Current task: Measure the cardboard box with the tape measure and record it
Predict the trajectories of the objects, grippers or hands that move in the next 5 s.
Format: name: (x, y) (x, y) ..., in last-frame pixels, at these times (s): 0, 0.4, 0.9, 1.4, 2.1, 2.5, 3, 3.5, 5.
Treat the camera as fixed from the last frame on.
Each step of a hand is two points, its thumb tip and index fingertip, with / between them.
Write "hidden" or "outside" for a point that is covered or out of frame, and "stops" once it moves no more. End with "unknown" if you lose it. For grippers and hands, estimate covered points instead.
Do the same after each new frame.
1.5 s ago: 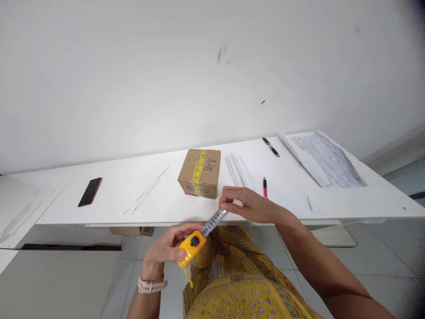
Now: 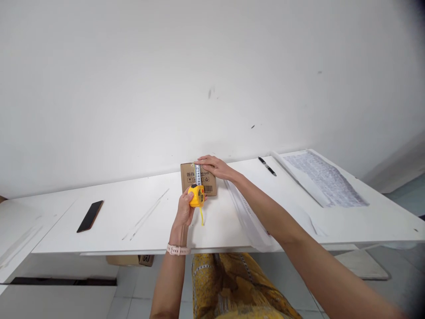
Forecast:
yellow tape measure: (196, 196) (197, 209) (196, 209) (197, 256) (259, 205) (245, 210) (242, 211) stops
red and black pen: (267, 211) (267, 211) (267, 211) (267, 211) (270, 211) (279, 206) stops
left hand: (194, 192)/(198, 186) (197, 209)/(195, 197) (197, 209)/(197, 197) (194, 264)/(198, 230) (272, 213)/(261, 191) (255, 221)/(253, 201) (274, 245)/(276, 233) (270, 245)/(274, 229) (265, 236)/(271, 223)
right hand: (204, 165)/(194, 164) (204, 164)/(194, 163) (204, 163)/(195, 160) (214, 209)/(203, 200) (271, 208)/(271, 204) (280, 203)/(269, 197) (272, 199)/(263, 196) (261, 201)/(265, 208) (261, 205)/(269, 210)

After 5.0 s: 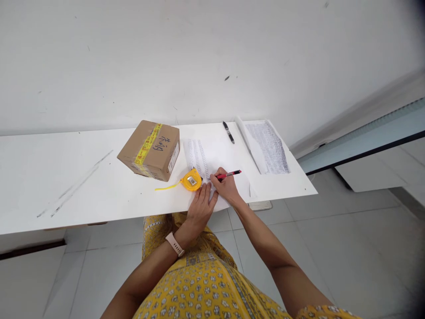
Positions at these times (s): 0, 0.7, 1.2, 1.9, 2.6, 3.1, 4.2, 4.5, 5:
yellow tape measure: (192, 181) (192, 181) (192, 181) (192, 181) (192, 181) (192, 181) (191, 180) (190, 181) (161, 206)
red and black pen: (226, 175) (226, 175) (227, 174) (227, 175) (227, 175) (230, 174) (234, 187) (194, 276) (194, 276)
left hand: (209, 202)/(216, 190) (210, 201)/(216, 190) (209, 201)/(216, 190) (209, 202)/(216, 190) (209, 202)/(216, 190) (208, 202)/(215, 191) (204, 200)/(202, 186) (194, 189)/(187, 174) (154, 227)/(147, 191)
right hand: (211, 176)/(217, 181) (210, 177)/(217, 181) (211, 175)/(217, 180) (212, 176)/(217, 180) (212, 176)/(218, 180) (213, 175)/(218, 180) (226, 176)/(217, 170) (217, 171)/(209, 164) (163, 201)/(161, 204)

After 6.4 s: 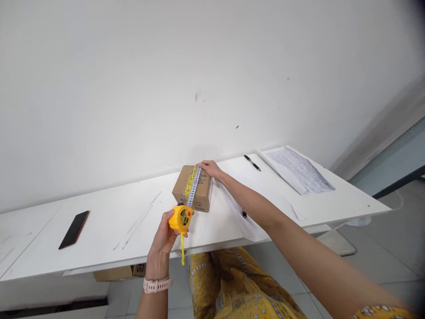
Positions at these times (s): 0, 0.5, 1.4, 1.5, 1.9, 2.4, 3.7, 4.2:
yellow tape measure: (181, 219) (182, 218) (159, 218) (160, 223) (151, 220) (150, 203) (169, 248) (166, 229)
cardboard box with yellow tape: (193, 187) (193, 187) (197, 190) (199, 196) (194, 197) stops
left hand: (177, 209)/(186, 208) (178, 209)/(185, 209) (150, 215)/(159, 208) (151, 218)/(162, 212) (147, 212)/(162, 211) (147, 195)/(161, 194) (165, 253)/(183, 231) (157, 224)/(163, 220)
right hand: (198, 165)/(197, 169) (198, 165)/(198, 169) (195, 170)/(196, 171) (192, 174)/(193, 175) (205, 168)/(201, 176) (205, 189)/(201, 188) (208, 199)/(210, 205) (205, 211)/(199, 193)

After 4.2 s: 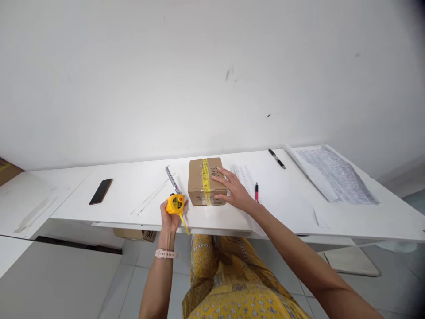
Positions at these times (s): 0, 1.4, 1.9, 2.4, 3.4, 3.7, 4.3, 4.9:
yellow tape measure: (175, 205) (197, 190) (199, 196) (198, 199) (248, 211) (252, 173) (251, 182) (251, 182)
cardboard box with yellow tape: (207, 182) (201, 167) (201, 166) (202, 167) (199, 172) stops
red and black pen: (256, 193) (256, 193) (256, 193) (256, 193) (256, 193) (268, 190) (322, 179) (291, 186)
left hand: (168, 199)/(174, 196) (196, 182)/(201, 184) (200, 194)/(200, 184) (196, 198)/(200, 189) (255, 216)/(246, 188) (256, 177)/(255, 164) (257, 203)/(252, 179) (272, 229)/(270, 210)
right hand: (215, 195)/(211, 177) (205, 152)/(197, 149) (206, 151)/(198, 148) (207, 153)/(200, 147) (278, 200)/(268, 195) (257, 186)/(258, 182) (294, 185)/(289, 190) (267, 191)/(268, 194)

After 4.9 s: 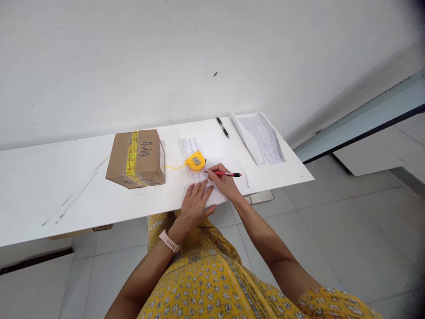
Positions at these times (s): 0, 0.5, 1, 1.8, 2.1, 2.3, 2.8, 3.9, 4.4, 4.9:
red and black pen: (225, 174) (223, 170) (223, 170) (222, 171) (222, 170) (221, 170) (221, 170) (222, 169) (220, 169) (208, 174)
left hand: (214, 204)/(212, 187) (204, 203)/(211, 187) (202, 202)/(212, 187) (202, 202)/(211, 187) (201, 202)/(211, 187) (202, 202)/(211, 187) (202, 203)/(211, 187) (201, 202)/(211, 187) (202, 204)/(210, 188) (189, 213)/(183, 190)
right hand: (209, 171)/(210, 172) (208, 171)/(214, 176) (208, 171)/(215, 177) (208, 172)/(215, 177) (209, 172)/(215, 177) (209, 172)/(215, 177) (209, 172)/(215, 177) (210, 171)/(216, 176) (222, 167)/(214, 164) (185, 173)/(185, 162)

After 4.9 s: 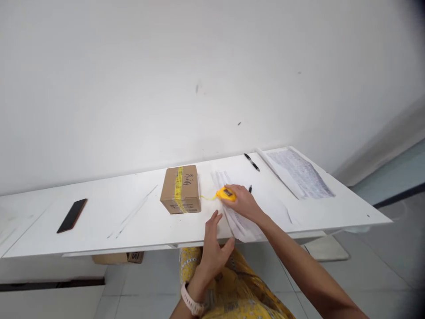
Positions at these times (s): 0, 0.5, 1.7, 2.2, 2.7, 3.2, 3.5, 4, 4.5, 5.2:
yellow tape measure: (226, 194) (191, 230) (177, 236) (173, 236) (172, 242) (134, 232) (134, 199) (147, 195) stops
left hand: (229, 238)/(222, 213) (196, 229)/(184, 215) (171, 225)/(185, 225) (168, 221)/(180, 223) (168, 225)/(179, 224) (131, 218)/(146, 212) (132, 186)/(137, 193) (146, 183)/(153, 191) stops
right hand: (222, 199)/(222, 188) (209, 217)/(198, 208) (175, 160)/(183, 163) (179, 168)/(180, 171) (179, 170)/(182, 173) (196, 168)/(197, 172) (198, 193)/(203, 196) (193, 196)/(190, 188) (194, 197)/(193, 192) (193, 197)/(194, 198)

